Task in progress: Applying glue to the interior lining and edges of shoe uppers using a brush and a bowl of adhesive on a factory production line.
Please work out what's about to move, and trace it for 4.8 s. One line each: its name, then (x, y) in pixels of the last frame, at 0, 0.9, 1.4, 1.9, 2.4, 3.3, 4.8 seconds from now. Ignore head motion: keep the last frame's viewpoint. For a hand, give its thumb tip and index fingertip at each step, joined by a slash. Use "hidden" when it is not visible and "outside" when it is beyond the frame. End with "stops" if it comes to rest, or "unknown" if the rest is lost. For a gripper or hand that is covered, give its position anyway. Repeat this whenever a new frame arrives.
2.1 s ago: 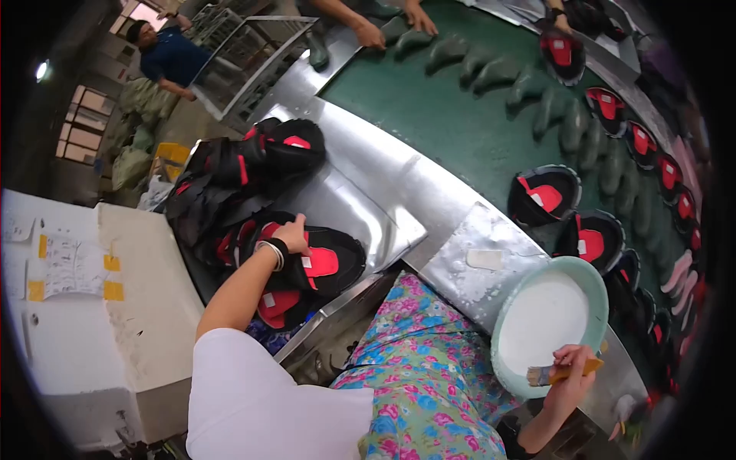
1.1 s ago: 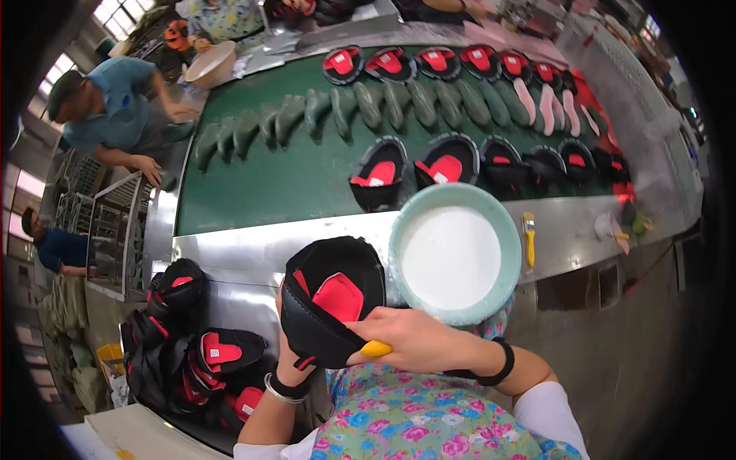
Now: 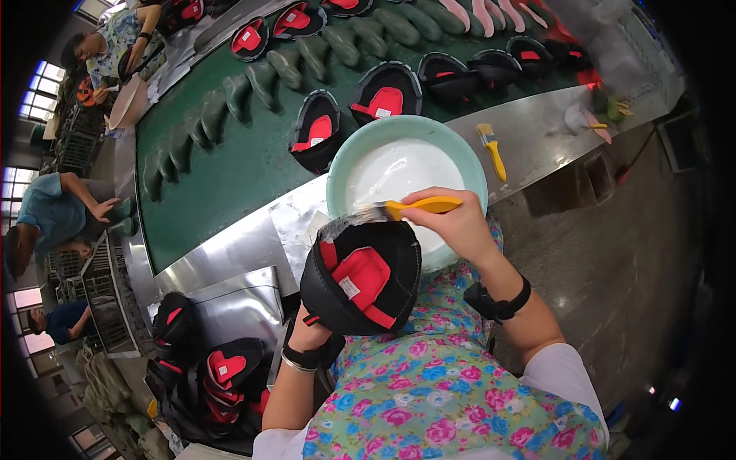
yellow-handled glue brush: (403, 209) (386, 220) (395, 232) (423, 211) (416, 211) (330, 304) (391, 259)
black shoe upper with red lining: (361, 277) (320, 271) (361, 302) (259, 158) (276, 145) stops
black shoe upper with red lining: (233, 363) (233, 363) (233, 363) (233, 363) (233, 363) (293, 248) (318, 274)
left hand: (349, 297)/(335, 256) (286, 277)/(305, 263) (324, 287)/(340, 272) (264, 187)/(255, 175) (221, 346)/(206, 336) (275, 307)/(241, 257) (299, 289)/(295, 264)
right hand: (409, 218)/(407, 206) (382, 230)/(382, 221) (391, 226)/(399, 231) (429, 193)/(433, 202) (404, 179)/(409, 197) (317, 322)/(292, 289) (384, 256)/(393, 259)

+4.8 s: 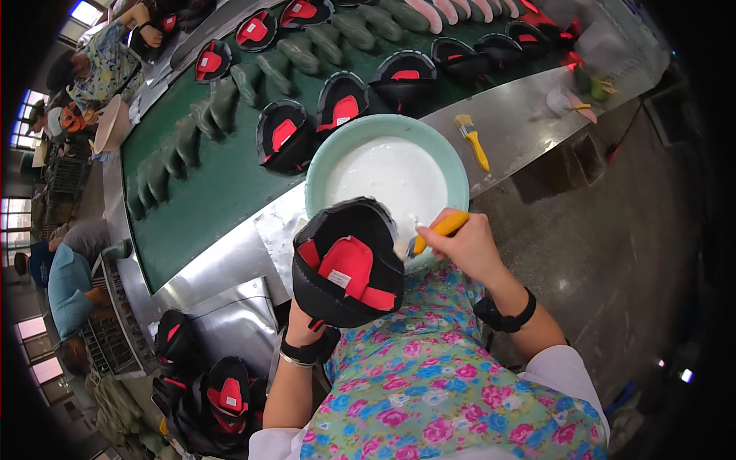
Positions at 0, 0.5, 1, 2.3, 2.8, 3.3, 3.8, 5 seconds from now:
yellow-handled glue brush: (432, 233) (414, 220) (333, 243) (397, 197) (351, 123) (256, 78) (321, 116) (340, 186)
black shoe upper with red lining: (284, 135) (284, 135) (284, 135) (284, 135) (287, 133) (246, 155) (252, 167) (302, 124)
black shoe upper with red lining: (347, 262) (332, 268) (320, 290) (227, 168) stops
left hand: (328, 280)/(320, 254) (310, 289)/(305, 264) (297, 288)/(311, 272) (247, 196)/(253, 193) (272, 148)/(275, 146) (208, 179)/(213, 163) (215, 190)/(224, 179) (179, 338)/(175, 340)
right hand: (426, 230)/(434, 234) (410, 220)/(417, 219) (343, 263)/(327, 248) (402, 171)/(405, 185) (354, 127)/(354, 116) (260, 87)/(257, 73) (313, 109)/(331, 116) (315, 161)/(329, 171)

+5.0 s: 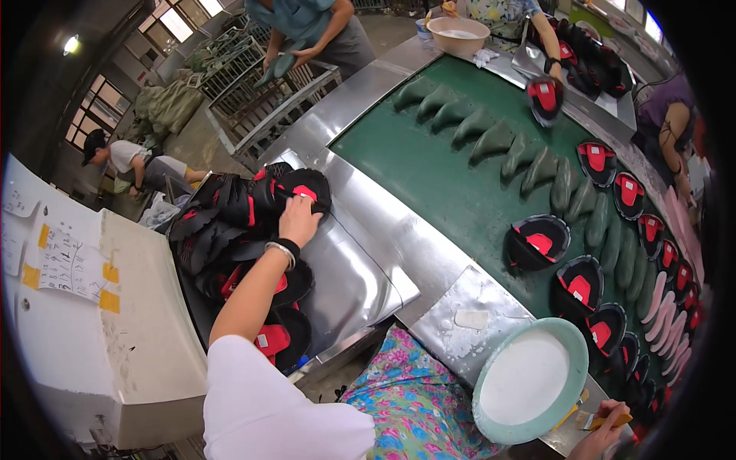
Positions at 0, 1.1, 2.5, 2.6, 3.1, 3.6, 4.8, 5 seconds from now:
yellow-handled glue brush: (603, 421) (480, 415) (528, 394) (524, 388) (498, 411) (498, 414) (522, 386) (504, 371)
black shoe upper with red lining: (304, 194) (493, 370) (470, 378) (472, 385) (476, 357) (471, 348) (418, 327) (407, 347)
left hand: (320, 213)/(312, 205) (419, 380)/(450, 336) (430, 371)/(444, 344) (439, 370)/(453, 344) (442, 349)/(456, 323) (438, 337)/(453, 312) (401, 301)/(415, 298) (402, 314)/(418, 322)
right hand: (619, 405)/(606, 403) (457, 421)/(467, 403) (526, 399)/(535, 390) (516, 396)/(525, 386) (499, 405)/(493, 410) (496, 413)/(499, 415) (517, 385)/(522, 383) (497, 369)/(504, 367)

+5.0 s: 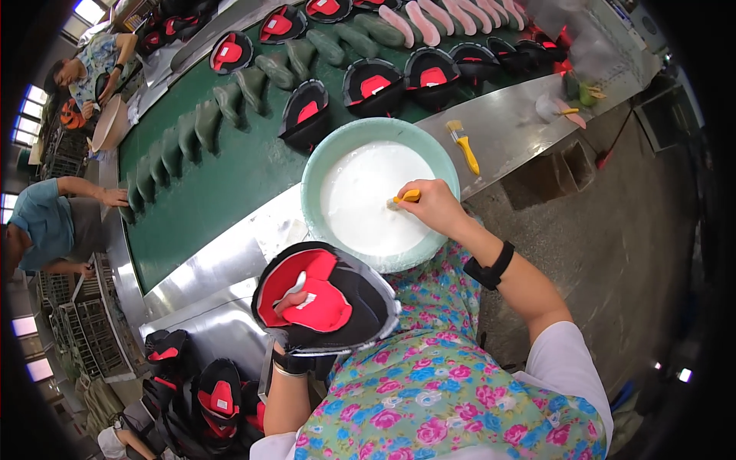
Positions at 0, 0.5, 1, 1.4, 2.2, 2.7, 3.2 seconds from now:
yellow-handled glue brush: (406, 198) (413, 196) (361, 234) (377, 220) (407, 205) (341, 217) (374, 224)
black shoe upper with red lining: (325, 299) (362, 303) (355, 311) (344, 308) (266, 166) (274, 154) (274, 154)
black shoe upper with red lining: (220, 393) (220, 393) (220, 393) (220, 393) (220, 393) (220, 393) (202, 385)
left hand: (299, 290)/(314, 276) (353, 322)/(352, 293) (337, 299)/(344, 267) (317, 300)/(326, 275) (273, 196)/(265, 184) (182, 384)/(163, 386) (185, 399)/(181, 397)
right hand: (399, 204)/(401, 197) (414, 204)/(414, 195) (363, 247)/(360, 237) (364, 216)/(377, 224) (409, 188)/(414, 192) (320, 183)/(335, 206) (360, 191)/(369, 211)

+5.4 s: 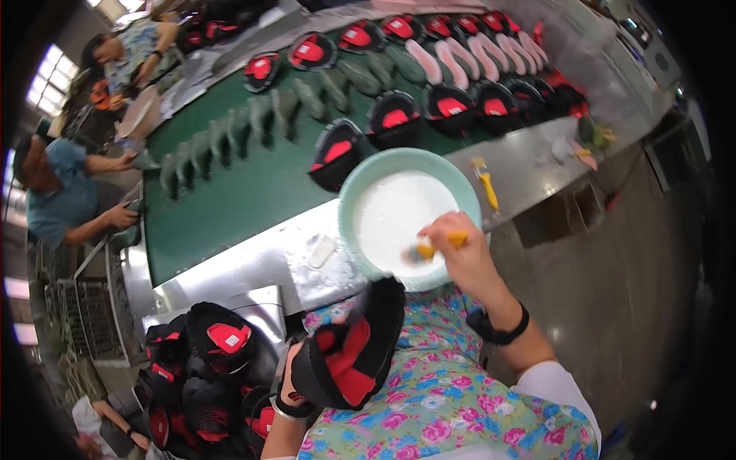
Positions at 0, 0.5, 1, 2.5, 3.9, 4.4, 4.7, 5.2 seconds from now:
yellow-handled glue brush: (434, 246) (435, 231) (406, 222) (388, 252) (410, 238) (335, 275) (297, 304) (312, 331)
black shoe upper with red lining: (351, 345) (348, 314) (358, 286) (369, 312) (286, 171) stops
black shoe upper with red lining: (222, 336) (222, 336) (222, 336) (222, 336) (206, 340) (185, 297) (214, 286) (263, 283)
left hand: (333, 357)/(333, 338) (331, 325)/(325, 303) (344, 288)/(340, 265) (340, 317)/(345, 315) (200, 342)/(189, 339) (173, 301)/(169, 300) (186, 276)/(192, 268) (274, 309)/(246, 288)
right hand: (426, 240)/(427, 240) (432, 235)/(433, 227) (411, 230)/(412, 221) (381, 260)/(388, 255) (406, 210)/(408, 231) (312, 284)/(310, 274) (282, 311)/(264, 307) (302, 340)/(294, 322)

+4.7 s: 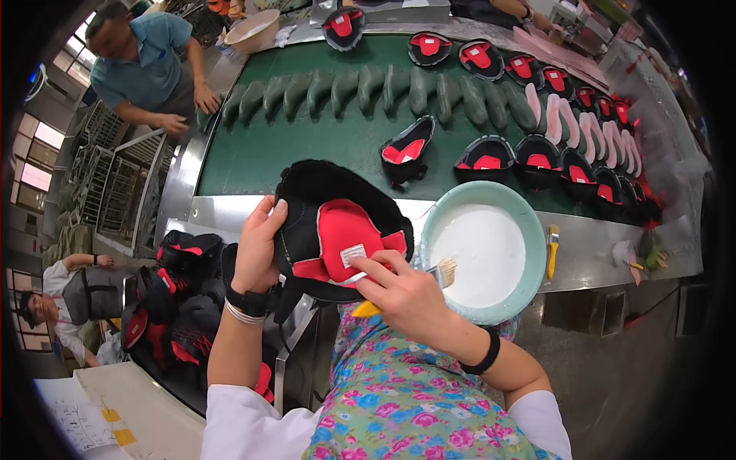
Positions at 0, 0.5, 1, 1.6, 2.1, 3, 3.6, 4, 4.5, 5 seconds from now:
yellow-handled glue brush: (405, 291) (419, 327) (495, 274) (478, 262) (468, 315) (456, 282) (437, 277) (417, 272) (404, 262) (427, 249)
black shoe upper with red lining: (342, 233) (387, 255) (386, 350) (416, 300) (409, 265) (379, 300) (379, 314) (379, 323) (370, 329) (366, 312)
left hand: (283, 204)/(293, 198) (354, 282)/(336, 247) (355, 354)/(369, 323) (392, 300)/(394, 271) (376, 273)/(377, 252) (364, 282)/(378, 268) (365, 315)/(381, 298) (369, 308)/(380, 297) (364, 320)/(373, 308) (352, 308)/(377, 298)
right hand: (381, 291)/(367, 279) (404, 332)/(404, 309) (491, 275)/(494, 273) (479, 271)/(482, 263) (465, 308)/(468, 317) (453, 291)/(456, 276) (430, 274)/(433, 272) (388, 291)/(397, 275) (383, 283)/(389, 277) (408, 244)/(417, 237)

